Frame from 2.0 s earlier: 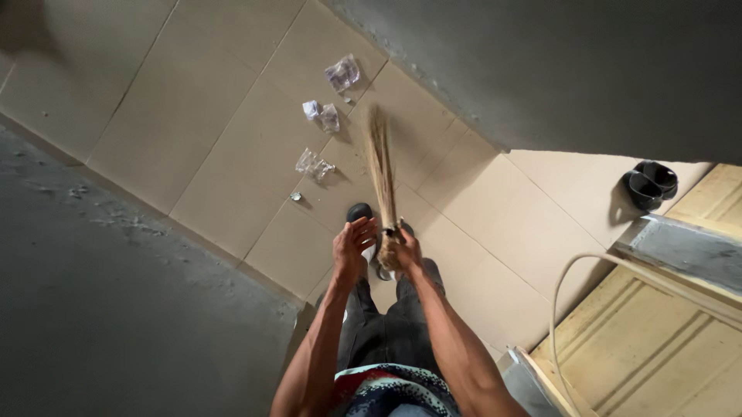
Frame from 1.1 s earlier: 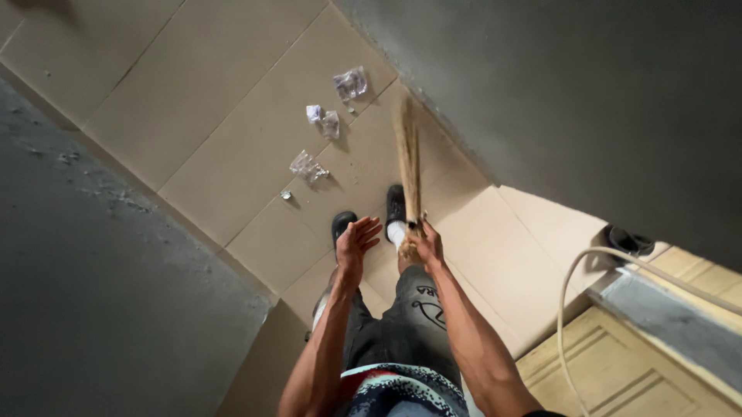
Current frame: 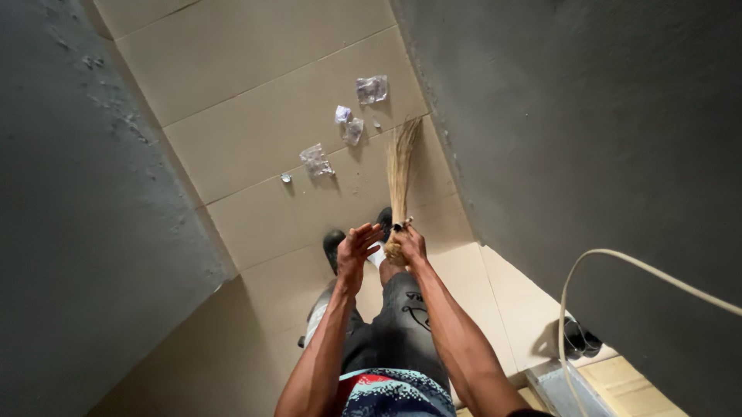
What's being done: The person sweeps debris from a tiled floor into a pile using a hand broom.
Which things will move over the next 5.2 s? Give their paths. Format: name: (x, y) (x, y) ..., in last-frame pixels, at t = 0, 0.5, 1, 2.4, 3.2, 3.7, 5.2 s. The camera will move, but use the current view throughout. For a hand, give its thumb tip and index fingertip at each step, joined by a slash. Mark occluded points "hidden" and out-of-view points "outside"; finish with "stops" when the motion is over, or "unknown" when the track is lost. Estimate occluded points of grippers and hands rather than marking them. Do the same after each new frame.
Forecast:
straw hand broom: (399, 191) (387, 210) (399, 234) (382, 227) (358, 228) (378, 243) (377, 227)
left hand: (351, 232)/(369, 226) (335, 242)/(354, 235) (321, 256)/(341, 249) (308, 261)/(329, 251) (303, 263)/(325, 253) (304, 261)/(326, 251) (309, 268)/(329, 254)
right hand: (395, 235)/(394, 228) (382, 251)/(385, 242) (388, 282)/(394, 267) (378, 266)/(382, 258) (359, 270)/(362, 259) (373, 300)/(380, 280) (399, 285)/(398, 264)

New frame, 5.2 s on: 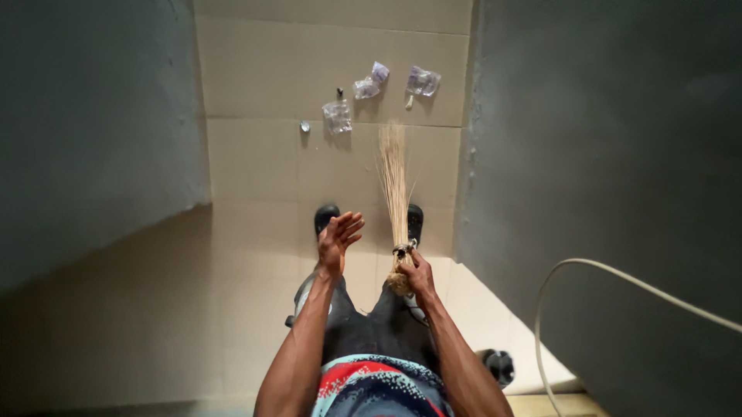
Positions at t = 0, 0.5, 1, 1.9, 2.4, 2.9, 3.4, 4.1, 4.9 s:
straw hand broom: (398, 206) (410, 227) (432, 189) (430, 196) (416, 193) (432, 194) (391, 224) (401, 193) (380, 215)
left hand: (333, 218)/(350, 213) (374, 236)/(388, 224) (392, 243)/(404, 230) (393, 255)/(404, 241) (386, 264)/(397, 248) (382, 272)/(393, 255) (372, 289)/(383, 269) (370, 283)/(381, 263) (377, 281)/(386, 260)
right hand: (400, 267)/(402, 248) (460, 275)/(453, 250) (470, 244)/(468, 221) (470, 250)/(467, 231) (459, 239)/(456, 224) (473, 236)/(474, 221) (451, 267)/(443, 246) (455, 244)/(449, 221) (442, 253)/(435, 233)

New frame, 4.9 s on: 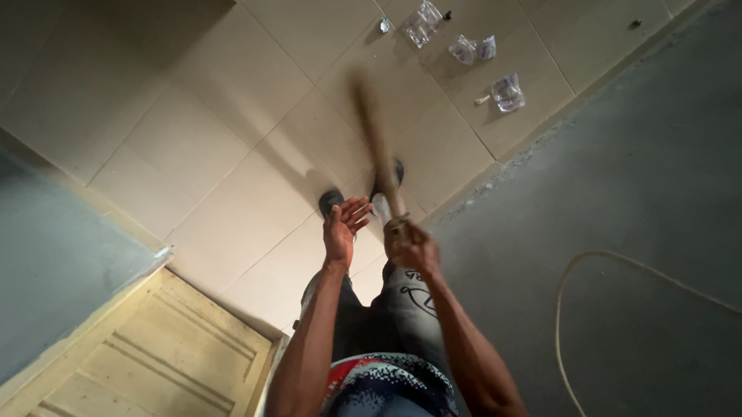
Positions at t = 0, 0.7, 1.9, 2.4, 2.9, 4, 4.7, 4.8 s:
straw hand broom: (381, 160) (408, 133) (355, 138) (361, 105) (391, 101) (332, 105) (352, 89) (328, 95)
left hand: (334, 207)/(355, 198) (335, 200)/(357, 190) (316, 178)/(340, 169) (310, 173)/(334, 166) (308, 170)/(334, 163) (302, 157)/(328, 151) (282, 152)/(311, 145) (277, 149)/(305, 142)
right hand: (401, 237)/(410, 217) (418, 212)/(427, 191) (381, 207)/(376, 194) (382, 189)/(392, 165) (399, 172)/(410, 156) (363, 177)/(367, 160) (365, 161)/(373, 142) (357, 172)/(361, 153)

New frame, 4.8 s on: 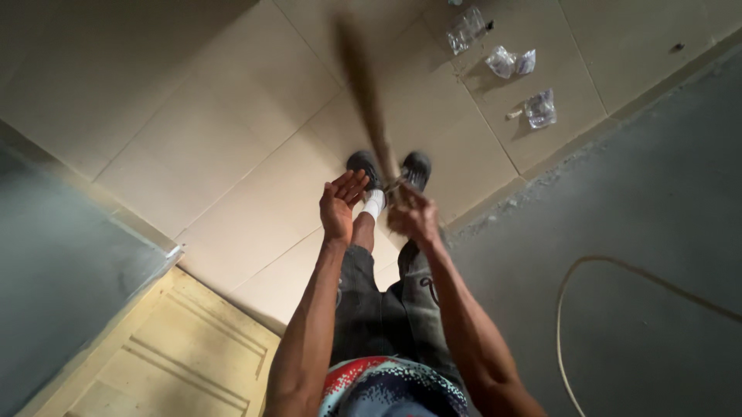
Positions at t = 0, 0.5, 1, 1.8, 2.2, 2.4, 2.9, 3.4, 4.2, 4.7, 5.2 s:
straw hand broom: (372, 119) (385, 105) (331, 138) (337, 112) (395, 64) (372, 72) (367, 49) (346, 74) (357, 64) (389, 56) (417, 88)
left hand: (325, 183)/(350, 172) (322, 182)/(346, 170) (320, 181)/(346, 168) (323, 169)/(349, 156) (325, 168)/(351, 156) (328, 164)/(354, 151) (329, 163)/(354, 151) (329, 159)/(357, 147) (338, 160)/(364, 150) (338, 171)/(365, 159) (342, 181)/(368, 169)
right hand: (398, 201)/(401, 180) (408, 166)/(401, 159) (376, 204)/(378, 193) (382, 178)/(384, 159) (409, 147)/(417, 128) (402, 155)/(405, 134) (397, 123)/(405, 105) (390, 141)/(393, 126) (392, 139)/(397, 121) (404, 161)/(403, 129) (421, 161)/(428, 141)

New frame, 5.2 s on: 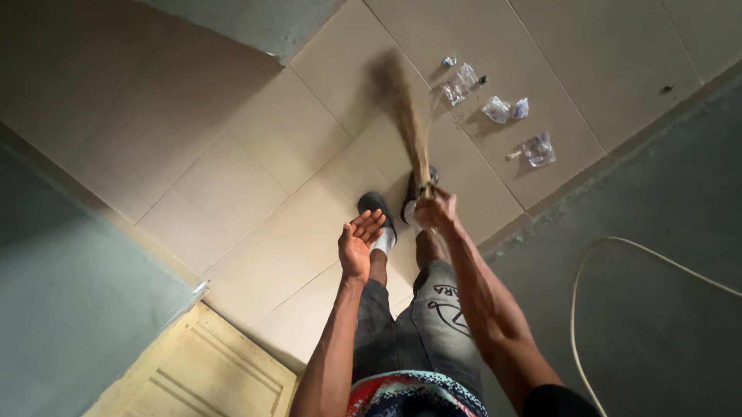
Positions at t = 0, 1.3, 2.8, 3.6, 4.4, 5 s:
straw hand broom: (414, 139) (402, 165) (454, 162) (461, 140) (438, 106) (410, 86)
left hand: (344, 224)/(368, 212) (356, 220)/(380, 211) (438, 179)/(453, 177) (438, 143)/(454, 149) (402, 60)/(417, 84) (377, 46)/(397, 70)
right hand: (420, 202)/(427, 184) (414, 229)/(421, 215) (454, 230)/(460, 214) (449, 196)/(458, 184) (406, 162)/(420, 156) (387, 155)/(401, 143)

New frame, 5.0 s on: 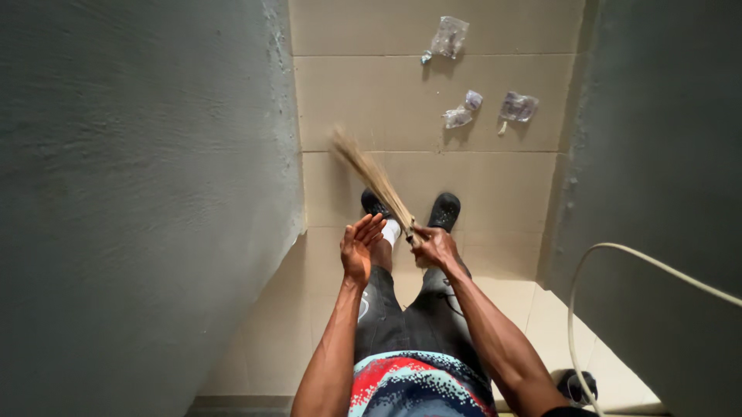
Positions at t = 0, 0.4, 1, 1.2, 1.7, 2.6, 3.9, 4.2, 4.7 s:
straw hand broom: (385, 193) (396, 134) (380, 164) (371, 144) (366, 167) (339, 142) (402, 163) (417, 184) (446, 232)
left hand: (348, 226)/(370, 216) (341, 227)/(363, 217) (334, 225)/(356, 214) (332, 225)/(354, 214) (327, 223)/(350, 212) (327, 219)/(349, 208) (383, 211)/(384, 205) (418, 214)/(421, 214) (446, 268)/(442, 260)
right hand: (413, 249)/(414, 229) (412, 200)/(419, 180) (401, 214)/(405, 195) (398, 212)/(401, 189) (394, 210)/(396, 194) (363, 192)/(368, 175) (412, 231)/(417, 209) (434, 266)/(427, 245) (432, 306)/(452, 288)

